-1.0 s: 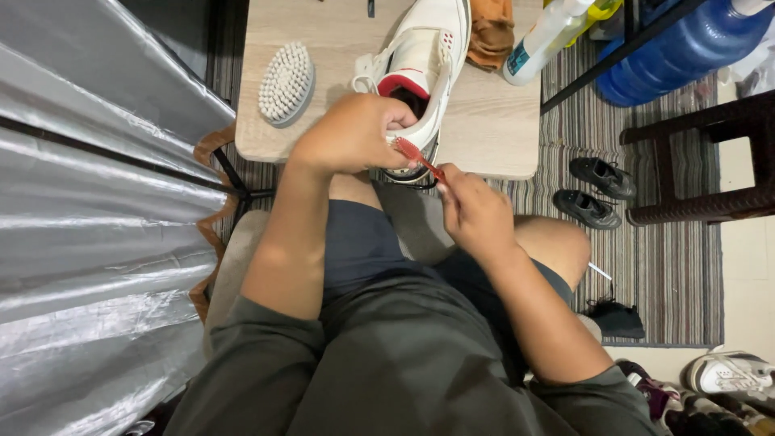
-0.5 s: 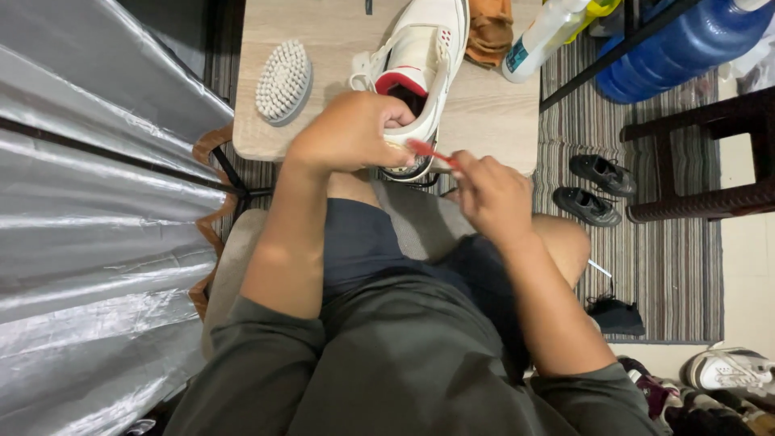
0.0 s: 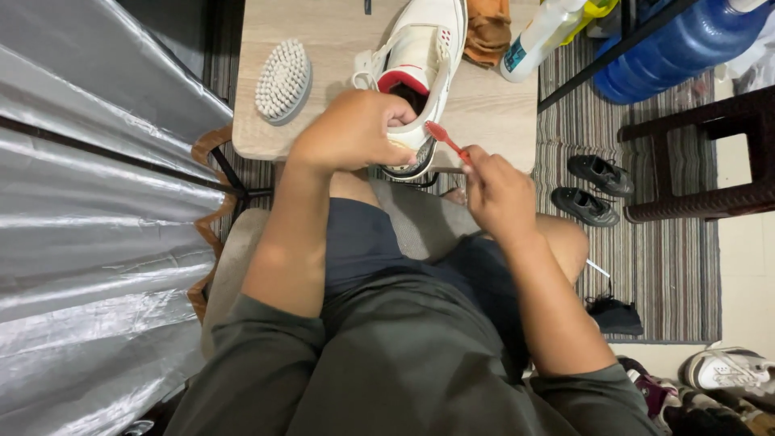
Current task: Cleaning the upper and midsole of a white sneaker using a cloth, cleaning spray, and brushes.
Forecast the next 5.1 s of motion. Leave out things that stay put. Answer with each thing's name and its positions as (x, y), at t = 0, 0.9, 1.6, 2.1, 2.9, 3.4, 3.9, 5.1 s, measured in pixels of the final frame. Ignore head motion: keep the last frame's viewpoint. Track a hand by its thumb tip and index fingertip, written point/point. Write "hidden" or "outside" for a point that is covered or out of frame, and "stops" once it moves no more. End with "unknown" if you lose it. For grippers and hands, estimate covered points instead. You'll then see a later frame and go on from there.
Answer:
red toothbrush: (453, 145) (457, 140) (453, 126) (424, 167) (453, 146) (460, 143) (452, 151) (450, 156)
right hand: (468, 168)/(466, 152) (459, 172)/(463, 153) (454, 164)/(456, 146) (431, 193)/(434, 177) (459, 172)/(459, 155) (464, 172)/(462, 153) (451, 179)/(454, 160) (457, 177)/(458, 160)

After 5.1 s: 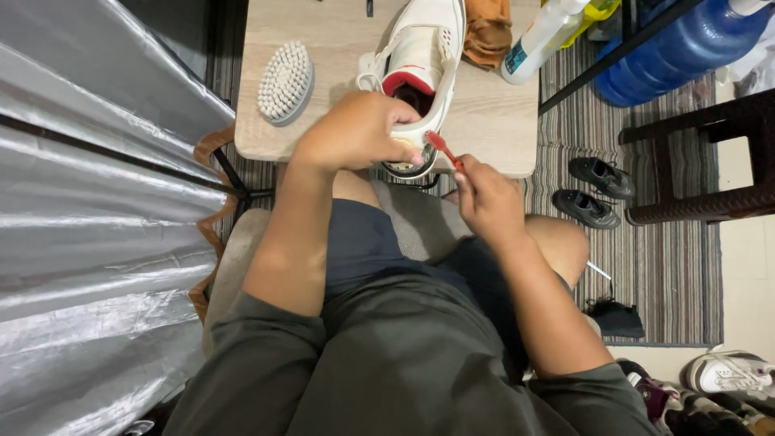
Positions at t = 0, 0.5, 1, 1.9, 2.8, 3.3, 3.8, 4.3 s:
red toothbrush: (452, 157) (454, 152) (463, 139) (498, 114) (453, 147) (431, 167) (433, 167) (455, 124)
right hand: (458, 178)/(459, 161) (460, 170)/(463, 156) (463, 167)/(465, 152) (508, 147)/(511, 127) (475, 164)/(466, 172) (451, 180)/(446, 190) (455, 176)/(452, 194) (472, 149)/(469, 168)

